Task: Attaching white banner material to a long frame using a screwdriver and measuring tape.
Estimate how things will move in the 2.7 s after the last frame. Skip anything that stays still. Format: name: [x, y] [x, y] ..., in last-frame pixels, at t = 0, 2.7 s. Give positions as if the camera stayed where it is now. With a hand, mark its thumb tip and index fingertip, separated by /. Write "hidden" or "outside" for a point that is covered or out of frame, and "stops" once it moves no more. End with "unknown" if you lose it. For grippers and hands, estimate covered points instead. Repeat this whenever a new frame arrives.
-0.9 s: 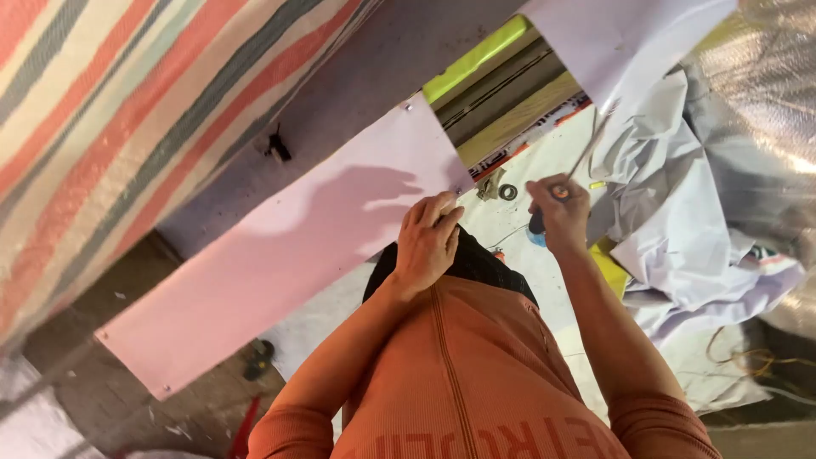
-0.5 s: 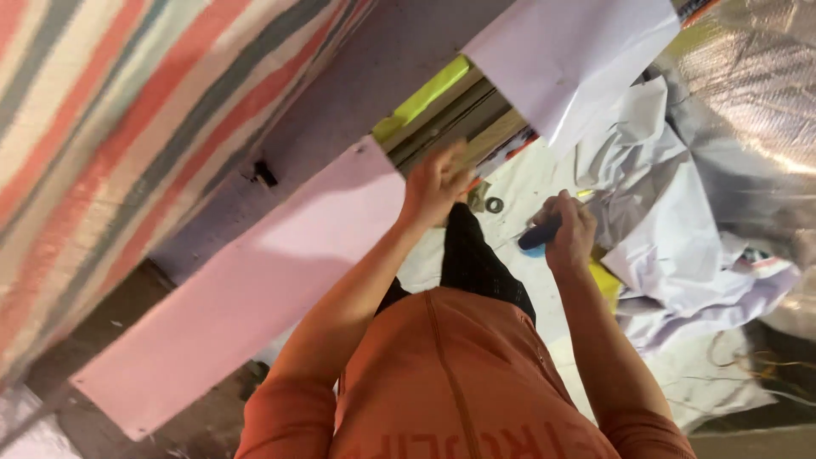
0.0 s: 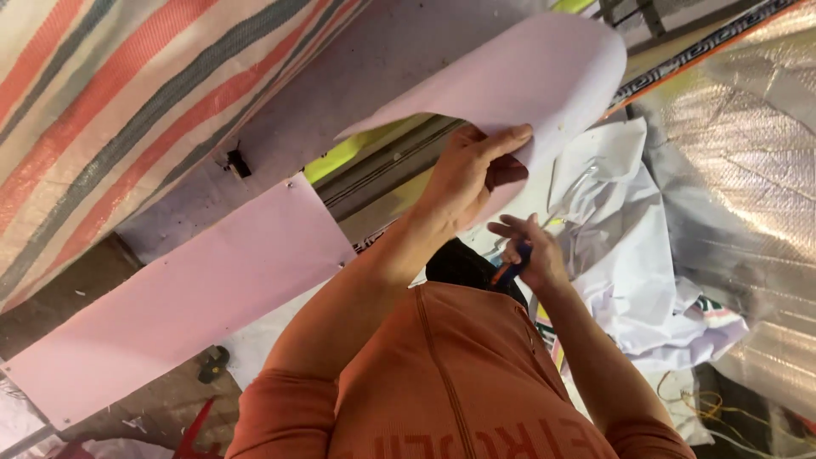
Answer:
left hand: [532, 129]/[524, 144] [324, 198]/[322, 201]
right hand: [534, 214]/[502, 219] outside

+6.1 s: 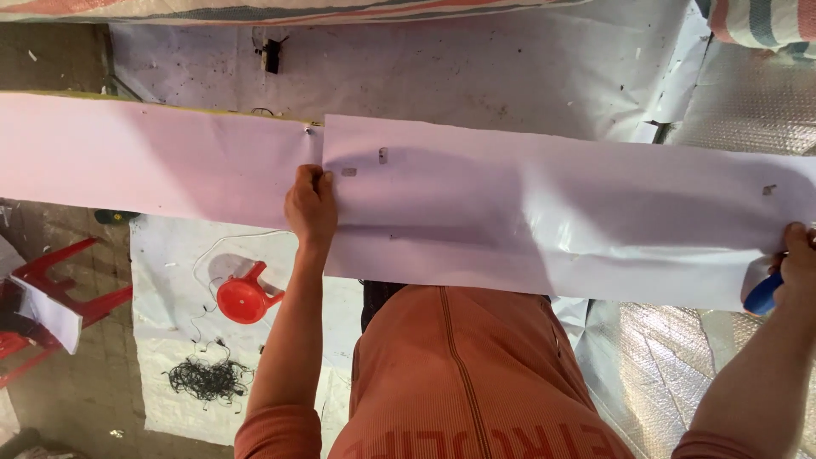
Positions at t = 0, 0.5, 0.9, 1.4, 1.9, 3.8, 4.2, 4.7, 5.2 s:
white banner strip: [555, 214] [551, 218] [565, 213] [567, 216] [554, 205] [622, 148] [574, 219] [576, 215] [557, 178]
blue-handled screwdriver: [770, 288] [763, 286] [717, 181] [578, 171] [585, 172] hidden [633, 305] [634, 302] [658, 283]
left hand: [323, 175]/[320, 177] [335, 172]/[314, 144] [405, 154]/[405, 122] [412, 174]/[412, 172] [396, 151]/[394, 160] [278, 235]/[281, 231] [378, 283]/[385, 264] [356, 132]/[356, 109] [306, 127]/[301, 117]
right hand: [800, 220]/[790, 235] [777, 222]/[777, 233] [716, 188]/[709, 163] [575, 170]/[580, 161] [590, 162]/[583, 157] [792, 265]/[800, 258] [635, 296]/[626, 290] [634, 288]/[629, 284] [665, 284]/[661, 268]

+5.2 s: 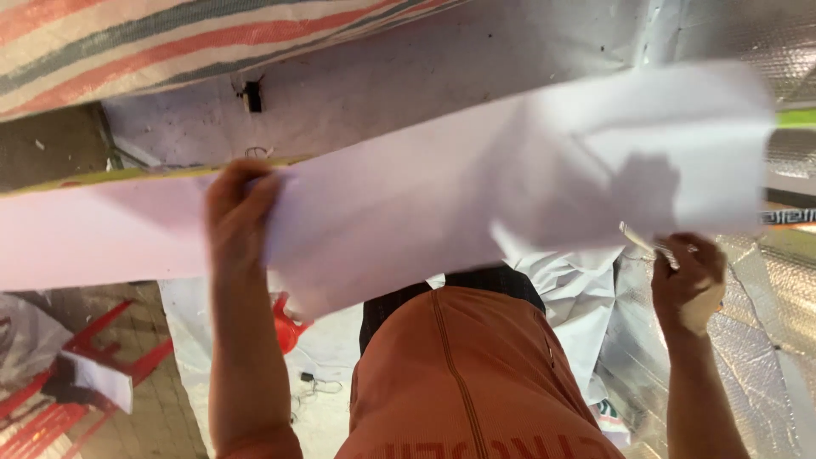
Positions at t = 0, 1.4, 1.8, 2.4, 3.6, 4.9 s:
white banner strip: [529, 176] [711, 368] [734, 327] [587, 224] [538, 205] [553, 198]
blue-handled screwdriver: [660, 255] hidden hidden outside [783, 213] hidden
left hand: [275, 182]/[269, 174] [545, 237]/[534, 209] [522, 221]/[498, 193] [338, 240]/[327, 253] [306, 177]/[301, 181] [318, 178]/[317, 182]

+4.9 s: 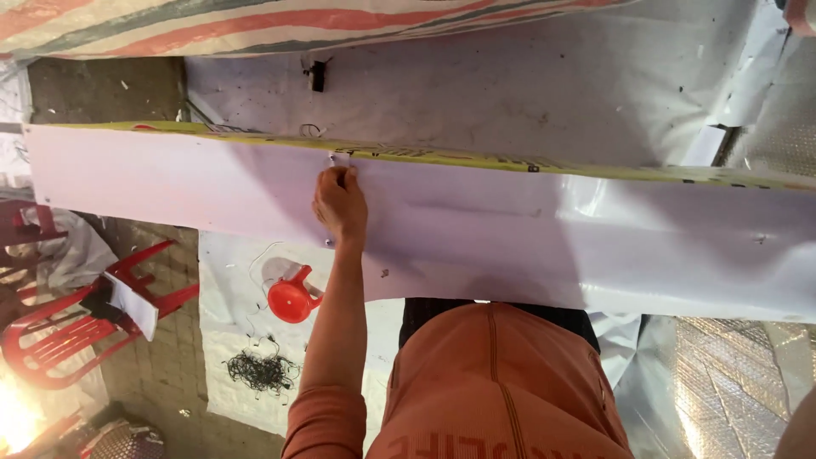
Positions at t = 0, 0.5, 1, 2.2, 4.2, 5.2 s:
white banner strip: [580, 242] [581, 243] [582, 244] [564, 246] [573, 248] [591, 254]
blue-handled screwdriver: hidden hidden hidden outside outside [783, 302]
left hand: [350, 173]/[348, 176] [351, 168]/[348, 172] [349, 169]/[346, 169] [327, 170]/[326, 173] [341, 177]/[331, 168] [357, 188]/[362, 169]

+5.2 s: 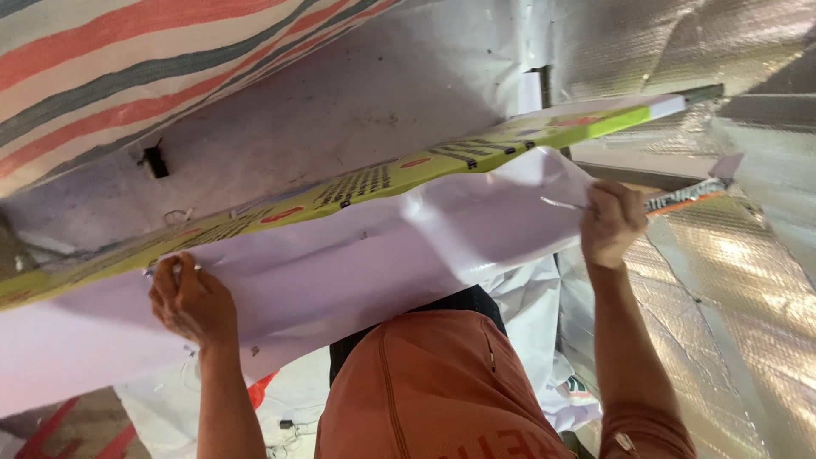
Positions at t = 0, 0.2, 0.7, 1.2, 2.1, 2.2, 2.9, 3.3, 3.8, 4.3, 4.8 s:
white banner strip: [427, 240] [432, 251] [435, 262] [436, 238] [426, 242] [420, 245] [369, 269] [356, 277] [370, 267] [363, 259] [367, 246]
blue-handled screwdriver: [584, 210] [632, 218] [643, 222] [629, 127] [642, 107] [609, 136] [365, 362] [341, 332] [181, 330] [121, 335] [124, 331]
left hand: [192, 274]/[189, 255] [193, 275]/[189, 254] [192, 276]/[186, 254] [197, 276]/[187, 255] [208, 280]/[188, 257] [212, 281]/[186, 257] [173, 262]/[194, 250] [195, 252]/[197, 238] [182, 241]/[208, 237] [180, 255]/[184, 242] [173, 249]/[177, 239]
right hand: [607, 195]/[588, 192] [634, 202]/[632, 209] [642, 226]/[637, 204] [607, 138]/[611, 142] [609, 128]/[621, 125] [632, 126]/[646, 114] [331, 379]/[326, 347] [300, 374]/[307, 334] [168, 374]/[137, 347] [119, 416]/[109, 404] [420, 422]/[428, 414]

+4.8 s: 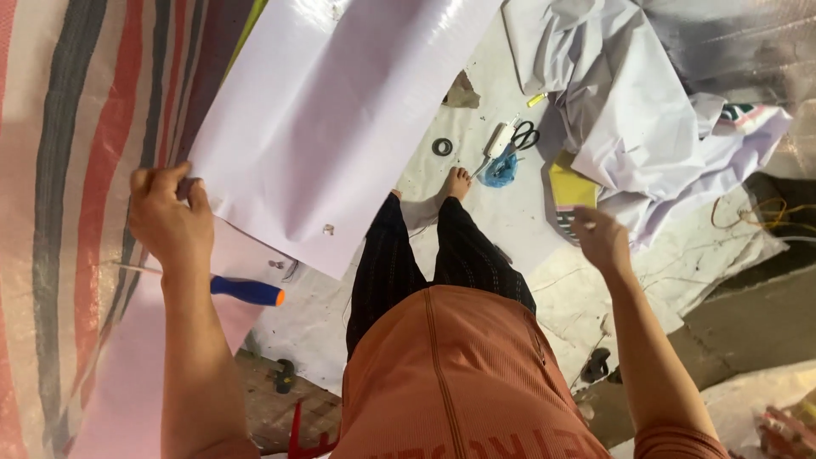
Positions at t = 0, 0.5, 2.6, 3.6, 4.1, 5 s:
white banner strip: [370, 57] [391, 18] outside outside outside outside
left hand: [197, 186]/[187, 169] [204, 181]/[195, 169] [215, 179]/[209, 181] [208, 190]/[206, 194] [211, 185]/[210, 193] [289, 160]/[232, 147]
right hand: [567, 223]/[571, 211] [475, 188]/[465, 170] outside outside outside outside

